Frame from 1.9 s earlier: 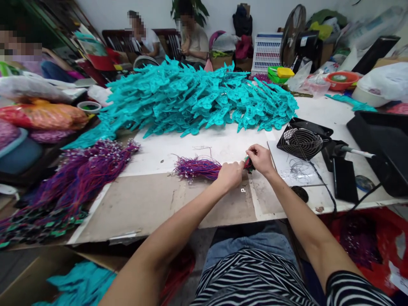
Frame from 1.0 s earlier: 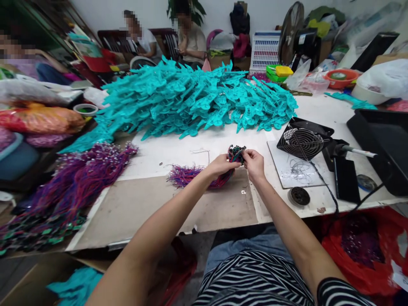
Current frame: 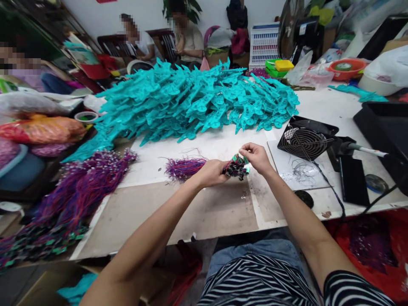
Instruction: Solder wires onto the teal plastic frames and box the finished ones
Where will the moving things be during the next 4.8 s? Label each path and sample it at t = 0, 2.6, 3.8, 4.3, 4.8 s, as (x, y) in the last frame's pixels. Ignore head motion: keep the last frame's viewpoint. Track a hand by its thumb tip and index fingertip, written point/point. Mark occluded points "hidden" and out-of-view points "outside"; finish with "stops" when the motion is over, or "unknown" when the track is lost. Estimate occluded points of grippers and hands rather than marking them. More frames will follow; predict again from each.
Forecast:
small bundle of purple and red wires: (205, 170) (194, 181) (142, 198) (147, 198) (147, 198)
left hand: (227, 175)/(227, 176) (210, 198)/(218, 187) (119, 238)/(132, 241) (101, 214)/(104, 211) (108, 213)/(105, 209)

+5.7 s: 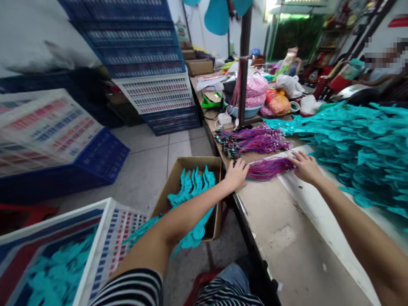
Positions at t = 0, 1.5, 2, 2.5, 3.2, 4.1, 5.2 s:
small bundle of purple and red wires: (265, 169) hidden hidden (268, 179) stops
teal plastic frame: hidden hidden hidden hidden hidden (328, 247) (286, 205)
teal plastic frame: hidden hidden outside outside outside (359, 302) outside
left hand: (246, 179)/(248, 165) outside/(396, 139) outside outside (322, 279)/(315, 256) (330, 289)/(324, 256) (313, 257)/(322, 245)
right hand: (297, 167)/(288, 157) outside outside outside outside (346, 296)/(382, 296) outside

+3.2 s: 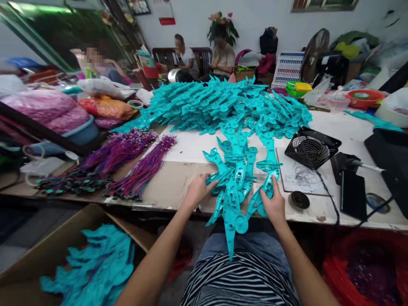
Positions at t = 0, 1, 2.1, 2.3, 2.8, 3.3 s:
teal plastic frame: hidden (201, 165) (177, 170) stops
teal plastic frame: (237, 170) (220, 170) (243, 166) (230, 166) (239, 167) (237, 167)
teal plastic frame: hidden (239, 168) (239, 168) (239, 168) (250, 172) (251, 171)
left hand: (214, 180)/(209, 175) (211, 179)/(206, 170) (203, 177)/(204, 167) (213, 189)/(216, 178) (210, 190)/(209, 180) (213, 193)/(209, 179)
right hand: (261, 188)/(270, 174) (223, 174)/(231, 159) (244, 176)/(251, 169) (233, 175)/(242, 166) (241, 180)/(241, 171) (239, 181)/(240, 177)

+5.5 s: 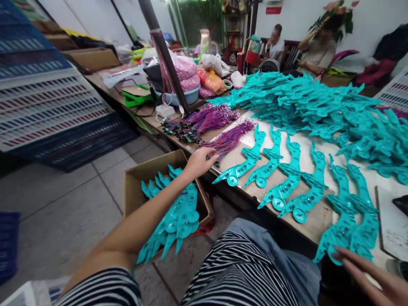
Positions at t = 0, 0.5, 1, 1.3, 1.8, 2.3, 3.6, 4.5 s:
single thin red and blue wire: hidden hidden hidden hidden hidden hidden (226, 96) (231, 105)
left hand: (221, 158)/(221, 155) (249, 176)/(251, 162) (213, 140)/(215, 141) (206, 142)/(206, 144) (211, 145)/(212, 144) (213, 145)/(211, 142) (211, 78)/(211, 86) (213, 95)/(214, 103)

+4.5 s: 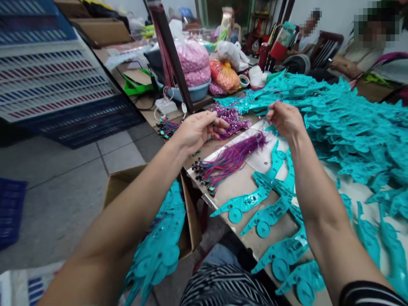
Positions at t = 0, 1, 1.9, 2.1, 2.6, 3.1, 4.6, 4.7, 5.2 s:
single thin red and blue wire: (242, 122) (241, 134) (243, 140) (246, 138) (255, 135) (257, 132) (261, 135) stops
left hand: (219, 110)/(219, 120) (214, 117)/(211, 130) (227, 128)/(224, 140) (227, 129)/(225, 141) (251, 143)/(246, 141) (253, 134)/(254, 136) (257, 135)/(256, 139) stops
right hand: (262, 108)/(259, 118) (262, 130)/(261, 135) (262, 120)/(267, 125) (264, 119)/(270, 125) (262, 123)/(266, 128) (260, 124)/(264, 129) (268, 139)/(264, 137) (268, 138)/(264, 137) (270, 134)/(266, 134)

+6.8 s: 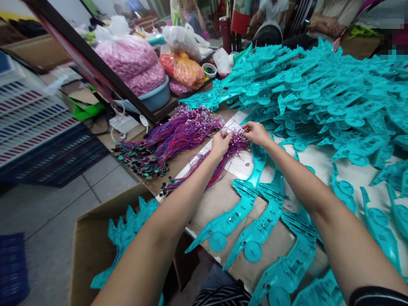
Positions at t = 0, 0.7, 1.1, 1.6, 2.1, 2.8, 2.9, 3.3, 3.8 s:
right hand: (245, 134)/(240, 130) (250, 129)/(245, 126) (252, 129)/(247, 128) (253, 129)/(246, 125) (251, 130)/(247, 127) (251, 129)/(246, 127) stops

